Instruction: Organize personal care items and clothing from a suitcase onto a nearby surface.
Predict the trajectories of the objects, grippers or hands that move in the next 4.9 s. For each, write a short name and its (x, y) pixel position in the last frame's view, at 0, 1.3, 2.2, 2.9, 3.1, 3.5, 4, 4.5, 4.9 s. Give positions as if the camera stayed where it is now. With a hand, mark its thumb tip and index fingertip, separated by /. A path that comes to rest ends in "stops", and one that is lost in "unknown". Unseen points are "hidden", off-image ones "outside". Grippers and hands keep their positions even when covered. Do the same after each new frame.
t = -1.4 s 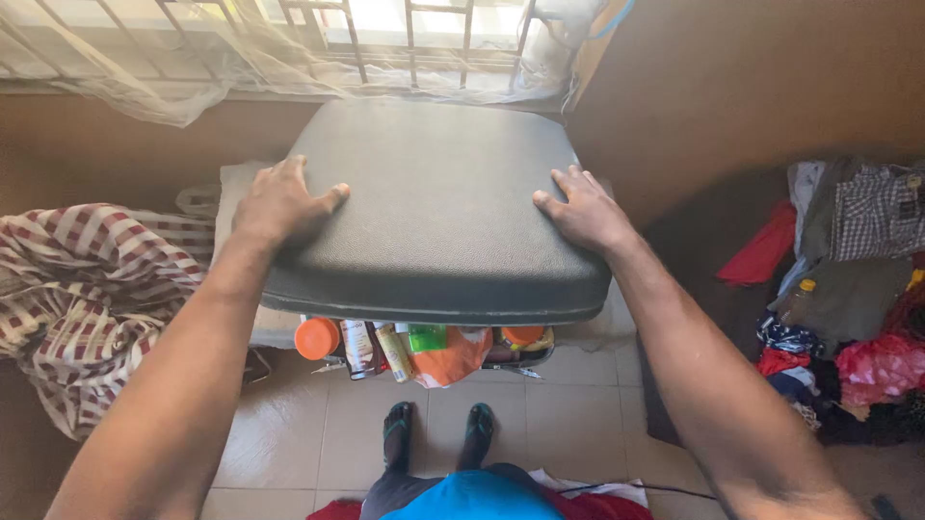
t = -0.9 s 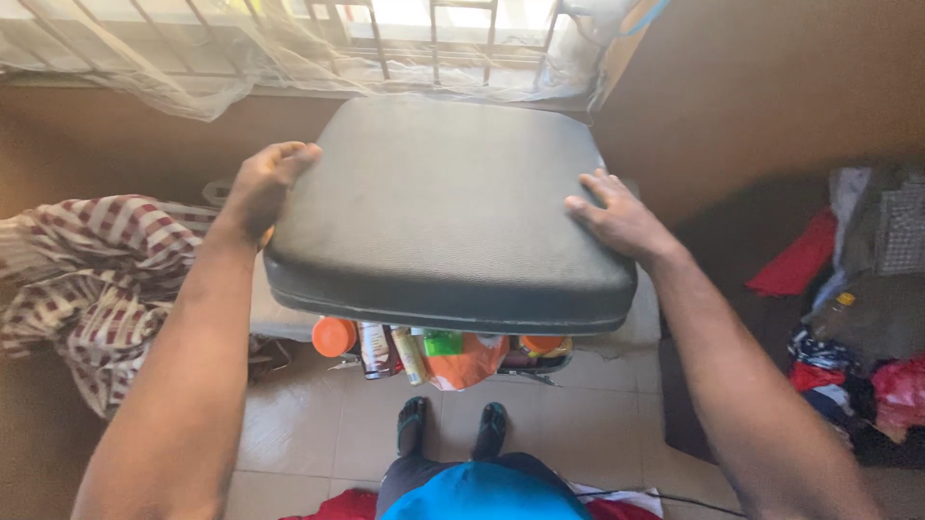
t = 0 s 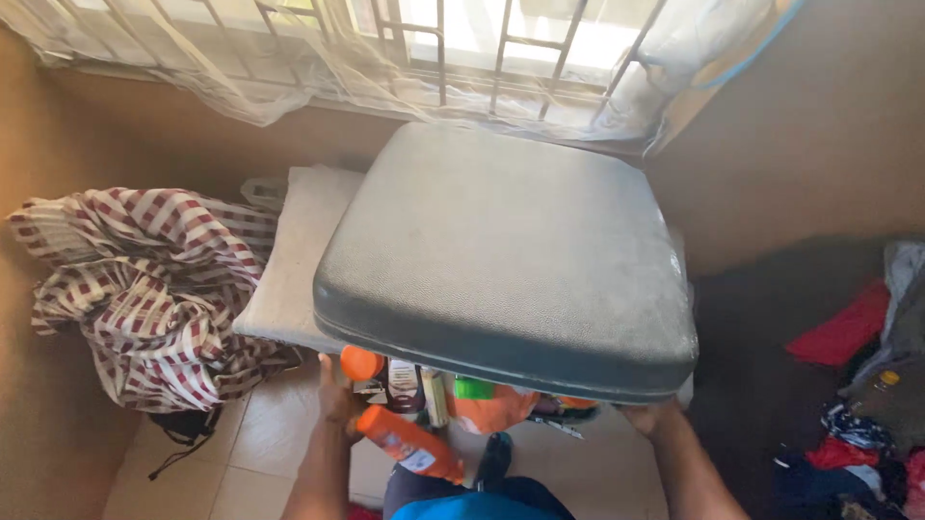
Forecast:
gray hard-shell suitcase: (506, 274) (489, 285) stops
left hand: (317, 361)/(363, 365) (301, 364)/(356, 366) (357, 419)/(372, 420) (448, 451)/(450, 461) (452, 459)/(450, 467) (498, 476)/(492, 479) (572, 481)/(562, 477) (590, 484)/(577, 475) (563, 501)/(558, 487)
right hand: (644, 374)/(630, 370) (664, 413)/(630, 408) (689, 430)/(650, 422) outside outside outside outside outside outside

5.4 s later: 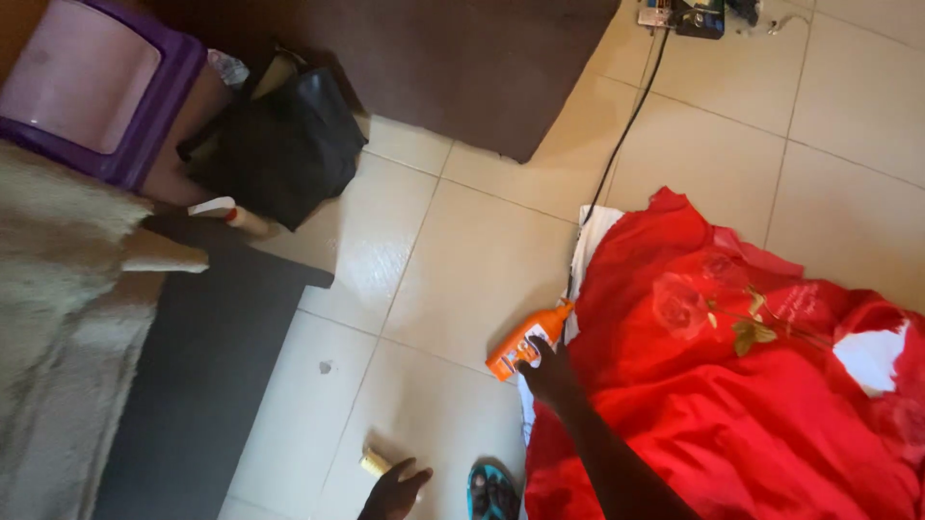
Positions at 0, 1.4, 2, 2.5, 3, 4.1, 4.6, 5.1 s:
orange pump lotion bottle: (526, 344) (508, 361) hidden hidden outside hidden outside outside
small cream spray bottle with white cap: (382, 467) hidden hidden hidden outside hidden hidden outside
right hand: (518, 361)/(530, 335) (496, 391)/(515, 365) unknown

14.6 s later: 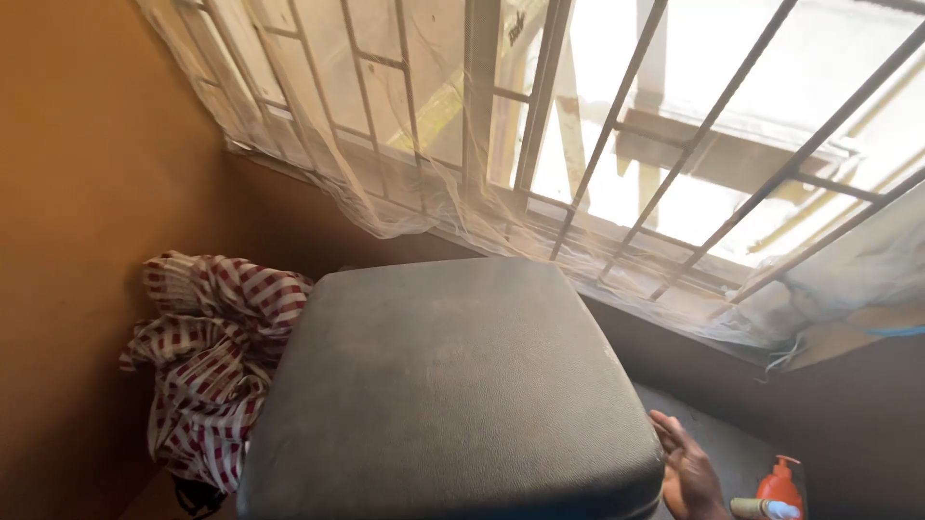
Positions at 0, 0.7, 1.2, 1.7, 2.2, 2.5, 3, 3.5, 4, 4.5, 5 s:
gray hard-shell suitcase: (451, 397) (451, 416) (450, 434) (455, 437) (445, 433) (446, 433) (444, 430) (451, 427) (446, 432) (440, 437) (443, 441)
left hand: (232, 488)/(263, 483) outside outside/(242, 510) outside outside outside outside (201, 504)/(254, 453) (226, 449)/(294, 418) (228, 420)/(285, 387) (233, 423)/(296, 394)
right hand: (679, 420)/(650, 415) (725, 383)/(684, 365) outside/(639, 455) outside/(556, 460) outside/(542, 450) outside/(544, 450) outside/(538, 433) outside/(544, 445) outside/(548, 436) outside/(551, 433) outside/(562, 428)

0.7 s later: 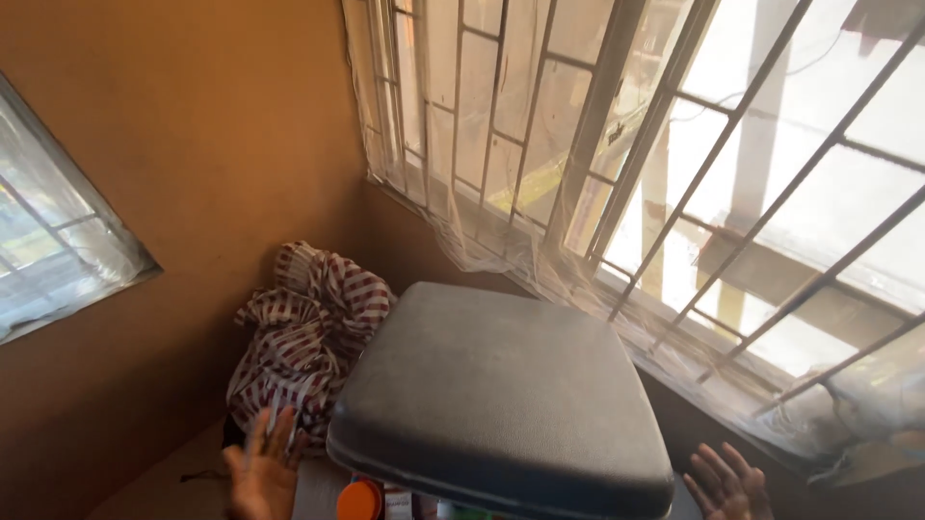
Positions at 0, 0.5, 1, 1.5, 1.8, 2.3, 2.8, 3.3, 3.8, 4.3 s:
left hand: (219, 451)/(267, 412) (347, 443)/(332, 409) (309, 459)/(328, 457) (303, 507)/outside (310, 495)/(336, 505) (301, 492)/(326, 497) (302, 398)/(338, 385) (327, 369)/(374, 370) (336, 347)/(377, 343) (338, 352)/(382, 352)
right hand: (762, 470)/(725, 450) outside/(654, 460) outside/(583, 439) outside/(573, 433) outside/(575, 432) outside/(573, 417) outside/(576, 425) outside/(581, 419) outside/(584, 416) (601, 519)/(594, 414)

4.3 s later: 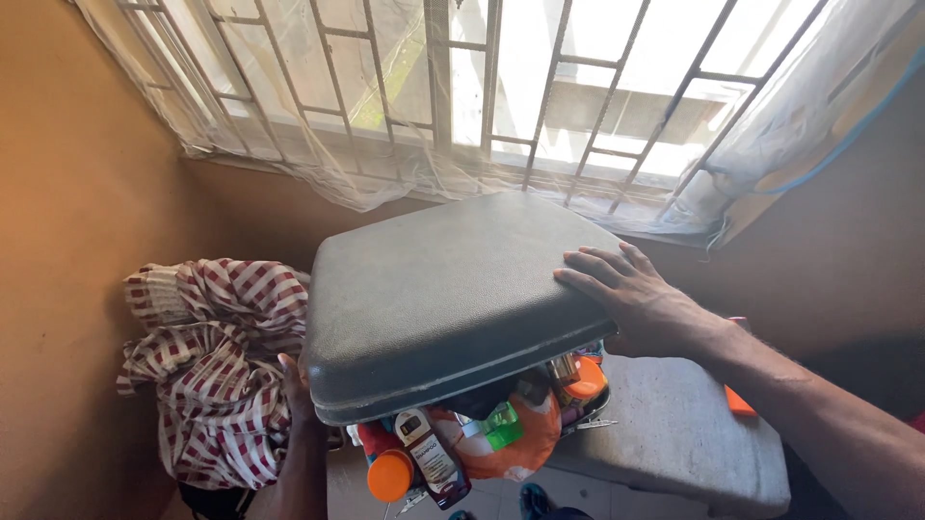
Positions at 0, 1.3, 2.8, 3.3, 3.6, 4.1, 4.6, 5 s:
gray hard-shell suitcase: (462, 329) (446, 308) (440, 280) (434, 267) (415, 261) (426, 255) (416, 244) (410, 243)
left hand: (279, 359)/(325, 334) (279, 357)/(290, 341) (287, 310)/(298, 302) (293, 306)/(307, 303) (277, 302)/(292, 295) (296, 285)/(308, 286) (312, 282)/(299, 266) (321, 279)/(309, 270)
right hand: (597, 349)/(554, 270) (583, 271)/(529, 192) (569, 197)/(541, 136) (543, 164)/(531, 107) (520, 146)/(511, 90) (521, 134)/(513, 80) (505, 97)/(502, 45) (503, 93)/(495, 56)

